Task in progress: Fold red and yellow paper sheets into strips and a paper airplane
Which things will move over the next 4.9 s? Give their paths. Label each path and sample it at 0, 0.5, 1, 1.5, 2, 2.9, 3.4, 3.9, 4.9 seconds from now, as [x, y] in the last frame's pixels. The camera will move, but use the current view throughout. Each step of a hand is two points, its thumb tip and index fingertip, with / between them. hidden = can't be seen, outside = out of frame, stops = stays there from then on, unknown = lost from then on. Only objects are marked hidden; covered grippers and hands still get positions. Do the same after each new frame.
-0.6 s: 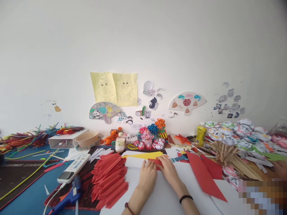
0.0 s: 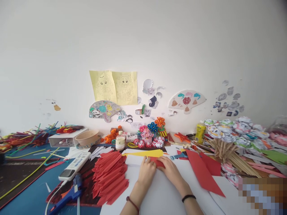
left hand: [155, 166]/[155, 167] [155, 166]/[155, 167] [154, 166]/[154, 166] [153, 166]/[153, 166] [153, 164]/[152, 166] [153, 156]/[152, 162] [149, 157]/[150, 154] [149, 158]/[151, 151] [153, 155]/[155, 157]
right hand: [160, 165]/[156, 160] [160, 165]/[157, 160] [161, 165]/[157, 160] [162, 166]/[157, 158] [168, 155]/[165, 151] [157, 158]/[160, 162] [154, 159]/[156, 165] [155, 158]/[152, 162] [154, 160]/[153, 165]

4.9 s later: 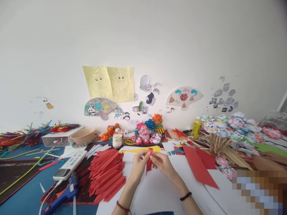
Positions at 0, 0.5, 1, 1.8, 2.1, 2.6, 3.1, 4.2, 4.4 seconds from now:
small red paper rectangle: [149, 160] [148, 162] [148, 162] [150, 163] [150, 164] [152, 159] [151, 153] [156, 160] [156, 160]
large white paper sheet: [148, 190] [148, 190] [148, 190] [148, 190] [148, 190] [148, 190] [148, 190] [140, 185] [148, 188]
left hand: [150, 151]/[152, 154] [148, 151]/[151, 155] [149, 151]/[151, 157] [147, 150]/[151, 154] [148, 151]/[152, 155] [147, 151]/[148, 155] [145, 152]/[145, 155] outside/[163, 194] [162, 205]/[160, 206]
right hand: [151, 157]/[150, 161] [148, 159]/[147, 162] [149, 160]/[149, 165] [152, 159]/[152, 161] [152, 159]/[150, 162] [156, 155]/[154, 158] [160, 151]/[160, 159] [170, 149]/[168, 147] [178, 159]/[175, 157]

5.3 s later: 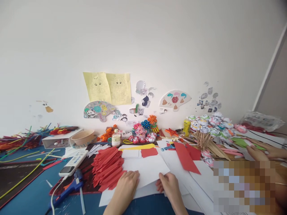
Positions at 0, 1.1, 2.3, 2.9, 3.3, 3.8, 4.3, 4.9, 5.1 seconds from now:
creased yellow paper square: [119, 203] [119, 203] [138, 190] [139, 196] [144, 187] [153, 174] [154, 173] [152, 174] [152, 173]
large white paper sheet: [143, 170] [141, 178] [140, 170] [142, 169] [126, 192] stops
left hand: [137, 178]/[141, 176] [126, 180]/[132, 177] [127, 196]/[125, 198] [126, 213]/[133, 204] [122, 169]/[124, 170] [131, 161]/[132, 161] [135, 170]/[137, 167] [134, 170]/[137, 169] [132, 169]/[136, 169]
right hand: [158, 172]/[158, 182] [158, 176]/[161, 187] [153, 181]/[152, 187] [157, 179]/[154, 184] [156, 178]/[155, 181] [172, 173]/[166, 169] [172, 169]/[167, 164] [167, 172]/[164, 176] [167, 169]/[167, 175]

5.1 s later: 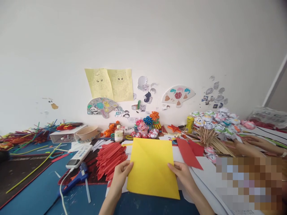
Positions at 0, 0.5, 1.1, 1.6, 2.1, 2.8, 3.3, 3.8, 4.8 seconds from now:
creased yellow paper square: [153, 167] [156, 163] [155, 157] [154, 155] [155, 155] [155, 155] [155, 156] [178, 173] [178, 173]
rectangular yellow paper sheet: [128, 144] [128, 144] [128, 144] [123, 176] [123, 175] [142, 172] [142, 178] [156, 206] [156, 168]
large white paper sheet: [125, 185] [133, 167] [132, 164] [132, 161] [133, 160] [133, 160] [133, 162] [132, 156] [132, 156]
left hand: [133, 163]/[138, 163] [142, 189]/[141, 181] [135, 182]/[141, 176] [140, 173]/[139, 172] [136, 172]/[140, 169] [136, 172]/[139, 171] [136, 183]/[139, 177] [129, 193]/[132, 195] [146, 155]/[147, 153]
right hand: [168, 164]/[168, 170] [167, 157]/[165, 148] [153, 170]/[149, 172] [152, 165]/[148, 167] [155, 164]/[149, 167] [154, 164]/[149, 167] [154, 165]/[149, 167] [151, 182]/[150, 181] [171, 151]/[167, 147]

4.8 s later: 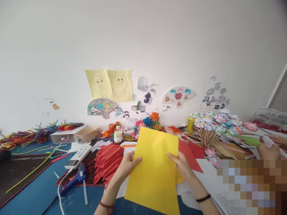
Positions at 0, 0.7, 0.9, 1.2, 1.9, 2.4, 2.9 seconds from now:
left hand: [143, 157]/[144, 155] [142, 162]/[156, 154] [146, 166]/[159, 161] [156, 179]/[160, 160] [155, 151]/[152, 149] [154, 151]/[152, 151] [154, 150]/[152, 152]
right hand: [169, 153]/[166, 149] [168, 146]/[161, 145] [165, 149]/[164, 143] [165, 150]/[163, 142] [162, 153]/[162, 158] [162, 151]/[163, 157] [163, 150]/[162, 156]

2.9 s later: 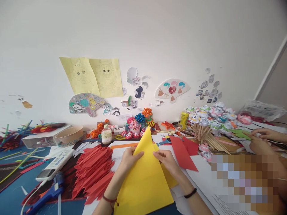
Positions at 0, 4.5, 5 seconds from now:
rectangular yellow paper sheet: [145, 179] [150, 173] [150, 176]
left hand: [144, 152]/[143, 154] [150, 154]/[149, 146] [150, 154]/[149, 145]

